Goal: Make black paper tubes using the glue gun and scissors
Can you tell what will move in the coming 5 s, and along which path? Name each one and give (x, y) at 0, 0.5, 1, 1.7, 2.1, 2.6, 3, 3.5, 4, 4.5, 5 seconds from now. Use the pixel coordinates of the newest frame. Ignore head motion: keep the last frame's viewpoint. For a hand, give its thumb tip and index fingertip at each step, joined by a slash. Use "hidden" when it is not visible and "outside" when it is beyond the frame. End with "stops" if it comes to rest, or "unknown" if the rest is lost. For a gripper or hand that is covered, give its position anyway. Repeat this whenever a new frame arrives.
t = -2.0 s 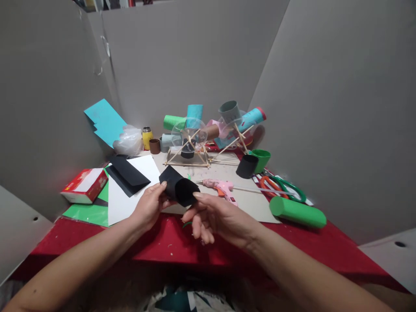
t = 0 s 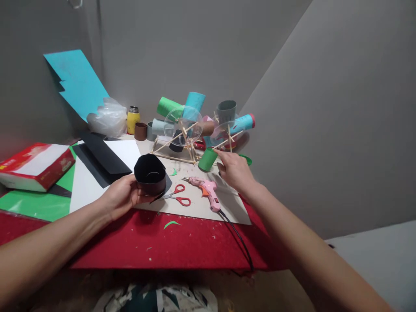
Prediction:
black paper tube: (150, 174) (145, 170) (140, 170) (141, 174) (142, 176) (145, 179) (149, 175) (151, 171) (151, 171) (152, 174) (147, 176)
small red-handled scissors: (176, 196) (173, 195) (184, 193) (183, 215) (175, 210) (176, 203) stops
black paper offcut: hidden (163, 174) (159, 165) (158, 163) (158, 163) (161, 164) (166, 167) (170, 172) (171, 176) (173, 176) (167, 171)
left hand: (148, 178)/(154, 176) (142, 177)/(150, 175) (142, 172)/(147, 171) (142, 172)/(146, 162) (142, 172)/(147, 168) (146, 175)/(149, 173) (149, 179)/(154, 171) (148, 177)/(158, 173) (151, 179)/(155, 178) (154, 180)/(155, 177) (152, 177)/(151, 175)
right hand: (219, 165)/(211, 153) (186, 195)/(186, 199) (190, 197)/(193, 203) (175, 222)/(187, 238) (168, 214)/(179, 235) (168, 206)/(176, 228) (169, 204)/(177, 225) (171, 202)/(182, 223) (170, 203)/(180, 226) (173, 204)/(184, 224) (172, 206)/(183, 227)

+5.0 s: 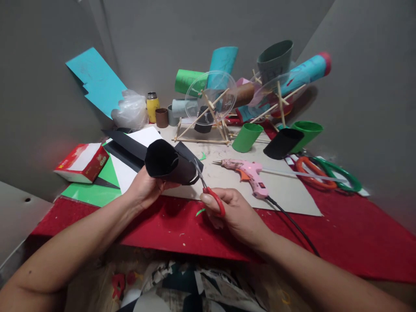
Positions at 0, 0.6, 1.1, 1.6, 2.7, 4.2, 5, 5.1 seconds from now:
black paper tube: (169, 163) (166, 167) (167, 173) (165, 177) (176, 151) (178, 162) stops
black paper offcut: (190, 156) (188, 157) (190, 160) (190, 162) (201, 154) (205, 153) (207, 157) (207, 157)
left hand: (174, 164)/(174, 162) (172, 165)/(167, 162) (172, 163)/(171, 164) (178, 167)/(178, 166) (169, 163)/(178, 165) (168, 157)/(182, 154) stops
right hand: (199, 194)/(216, 216) (200, 197)/(220, 216) (198, 201)/(220, 220) (200, 203)/(219, 220) (204, 190)/(220, 213) (201, 193)/(220, 212) stops

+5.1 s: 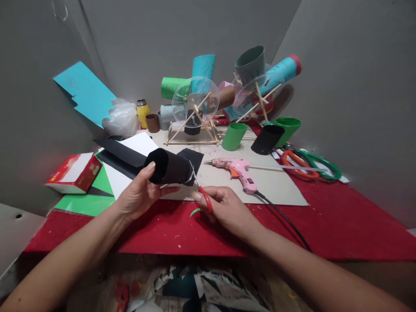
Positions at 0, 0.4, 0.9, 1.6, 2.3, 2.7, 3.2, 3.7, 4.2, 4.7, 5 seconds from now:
black paper tube: (168, 167) (169, 166) (170, 168) (169, 171) (166, 177) (166, 182) (164, 181) (150, 153) (152, 157) (169, 172) (174, 179)
small red-handled scissors: (200, 188) (201, 187) (201, 189) (202, 188) (202, 191) (201, 194) (202, 197) (196, 187) (214, 202) (233, 172) (226, 163)
black paper offcut: (193, 159) (193, 160) (196, 162) (198, 167) (199, 176) (200, 183) (196, 185) (185, 195) hidden hidden hidden
left hand: (155, 162)/(170, 160) (156, 162)/(171, 160) (155, 163)/(171, 161) (154, 165)/(171, 163) (152, 165)/(175, 164) (154, 168)/(180, 169) (151, 166)/(176, 162) (133, 145)/(153, 144) (134, 148)/(156, 148) (155, 163)/(170, 157) (161, 171)/(175, 162)
right hand: (189, 195)/(210, 212) (191, 193)/(210, 211) (190, 195)/(211, 212) (193, 192)/(212, 212) (194, 197)/(214, 216) (189, 204)/(212, 218) (191, 202)/(212, 216) (192, 199)/(196, 205) (202, 212)/(196, 218) (221, 182)/(217, 192) (217, 172)/(214, 183)

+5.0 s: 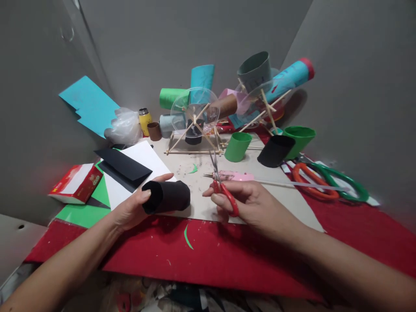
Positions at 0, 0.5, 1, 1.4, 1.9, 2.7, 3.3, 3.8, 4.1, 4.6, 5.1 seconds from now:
black paper tube: (166, 197) (175, 205) (181, 207) (193, 192) (201, 200) (202, 203) (195, 198) (205, 200) (195, 199) (188, 206) (176, 220)
small red-handled scissors: (220, 185) (223, 190) (225, 190) (232, 182) (251, 173) (246, 173) (245, 178) (222, 219) (208, 220) (215, 225) (178, 261)
left hand: (151, 191)/(171, 177) (163, 211)/(178, 177) (177, 195)/(186, 190) (190, 179)/(188, 183) (216, 218)/(222, 183) (216, 224)/(224, 182) (187, 208)/(193, 193) (206, 215)/(194, 218) (196, 216)/(186, 217) (155, 216)/(153, 188) (157, 198)/(171, 201)
right hand: (207, 197)/(208, 205) (213, 200)/(209, 203) (212, 199)/(207, 199) (220, 191)/(215, 193) (240, 177)/(236, 191) (235, 183)/(234, 192) (234, 189)/(221, 189) (222, 226)/(222, 216) (216, 228)/(213, 215) (209, 229)/(213, 219) (181, 269)/(183, 253)

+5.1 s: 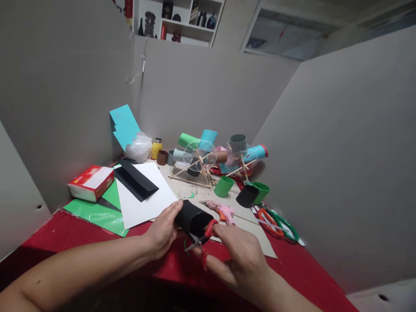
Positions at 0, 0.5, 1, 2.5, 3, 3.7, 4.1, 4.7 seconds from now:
black paper tube: (194, 220) (185, 220) (192, 222) (192, 220) (190, 221) (193, 215) (191, 217) (182, 215)
small red-handled scissors: (202, 241) (238, 217) (221, 205) (229, 213) (230, 212) (227, 216) (228, 218) (229, 213)
left hand: (184, 200)/(189, 207) (179, 199)/(188, 205) (193, 196)/(204, 207) (191, 199)/(197, 204) (190, 197)/(195, 206) (192, 196)/(197, 203) (191, 195)/(195, 205) (182, 195)/(191, 205)
right hand: (203, 247)/(207, 235) (225, 221)/(223, 214) (222, 208)/(224, 209) (224, 213)/(236, 217) (224, 214)/(237, 219) (225, 219)/(233, 222) (222, 219)/(234, 223) (227, 213)/(241, 221)

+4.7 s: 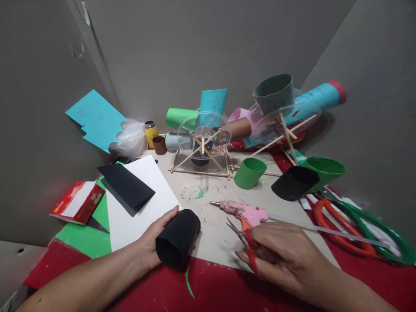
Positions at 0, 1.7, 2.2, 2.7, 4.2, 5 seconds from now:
black paper tube: (178, 238) (185, 264) (186, 260) (182, 259) (185, 271) (185, 271)
small red-handled scissors: (246, 244) hidden hidden (241, 278) (229, 265) (230, 266)
left hand: (177, 207)/(191, 220) (182, 217)/(191, 230) (181, 217)/(189, 225) (180, 219)/(196, 233) (191, 229)/(200, 239) (191, 229)/(200, 239)

